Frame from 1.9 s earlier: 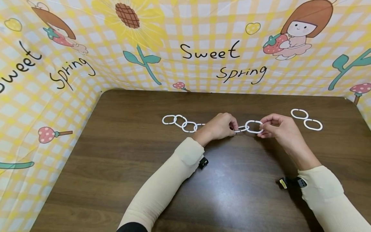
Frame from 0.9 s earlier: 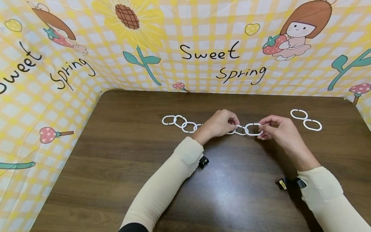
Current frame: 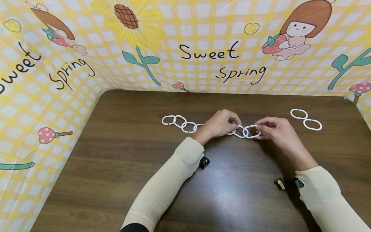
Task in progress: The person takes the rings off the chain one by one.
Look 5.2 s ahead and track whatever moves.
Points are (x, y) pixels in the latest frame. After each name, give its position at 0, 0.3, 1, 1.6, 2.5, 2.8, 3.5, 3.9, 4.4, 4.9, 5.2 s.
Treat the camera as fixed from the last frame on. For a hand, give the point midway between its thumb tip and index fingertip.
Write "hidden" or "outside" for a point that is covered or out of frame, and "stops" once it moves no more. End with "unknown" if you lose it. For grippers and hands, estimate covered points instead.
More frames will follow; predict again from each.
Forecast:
white plastic C-ring: (252, 131) (250, 132) (248, 133) (246, 133) (247, 133) (246, 133) (248, 135) (249, 136) (252, 135) (258, 132) (263, 130)
right hand: (249, 126) (246, 126) (244, 126) (242, 126) (243, 127) (243, 127) (244, 129) (244, 129) (248, 128) (257, 126) (261, 125)

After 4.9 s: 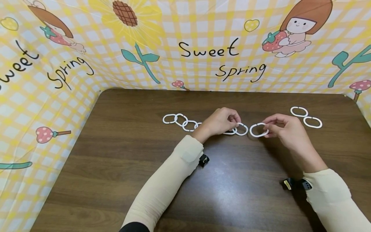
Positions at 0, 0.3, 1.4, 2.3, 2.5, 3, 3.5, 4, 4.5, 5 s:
white plastic C-ring: (259, 130) (263, 128) (280, 124) (296, 122) stops
right hand: (257, 124) (261, 124) (280, 120) (293, 119) (293, 119) (293, 120) (292, 120) (292, 120) (290, 118) (272, 119)

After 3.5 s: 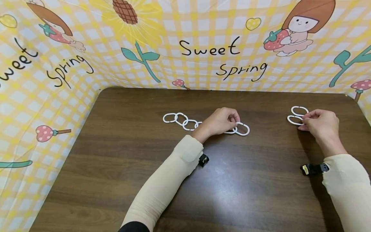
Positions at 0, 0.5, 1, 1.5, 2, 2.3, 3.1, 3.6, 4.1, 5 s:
left hand: (230, 123) (229, 123) (228, 122) (228, 122) (228, 121) (227, 121) (227, 120) (227, 120) (222, 118) (221, 123)
right hand: (293, 120) (293, 119) (291, 118) (273, 118) (258, 120) (250, 121) (238, 124) stops

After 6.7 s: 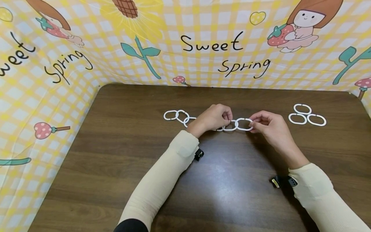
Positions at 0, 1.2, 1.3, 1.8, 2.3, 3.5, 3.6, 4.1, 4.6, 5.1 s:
chain of white plastic rings: (196, 122) (197, 123) (197, 123) (201, 123) (202, 124) (204, 125) stops

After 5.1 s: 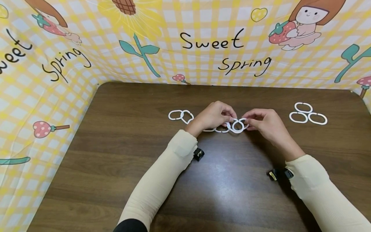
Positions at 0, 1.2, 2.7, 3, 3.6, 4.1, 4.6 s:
white plastic C-ring: (240, 126) (242, 126) (288, 125) (298, 126) (310, 127) stops
right hand: (236, 120) (237, 121) (284, 120) (295, 121) (306, 124) (307, 125) (305, 126)

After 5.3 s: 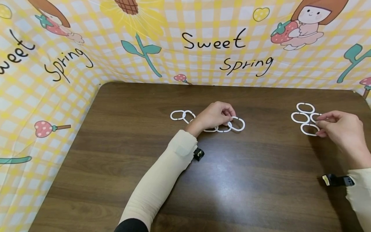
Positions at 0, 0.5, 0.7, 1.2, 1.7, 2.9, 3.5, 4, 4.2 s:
left hand: (226, 118) (226, 117) (226, 118) (225, 117) (226, 117) (218, 115) (212, 121) stops
right hand: (309, 120) (283, 114) (272, 114) (253, 116) (238, 119) stops

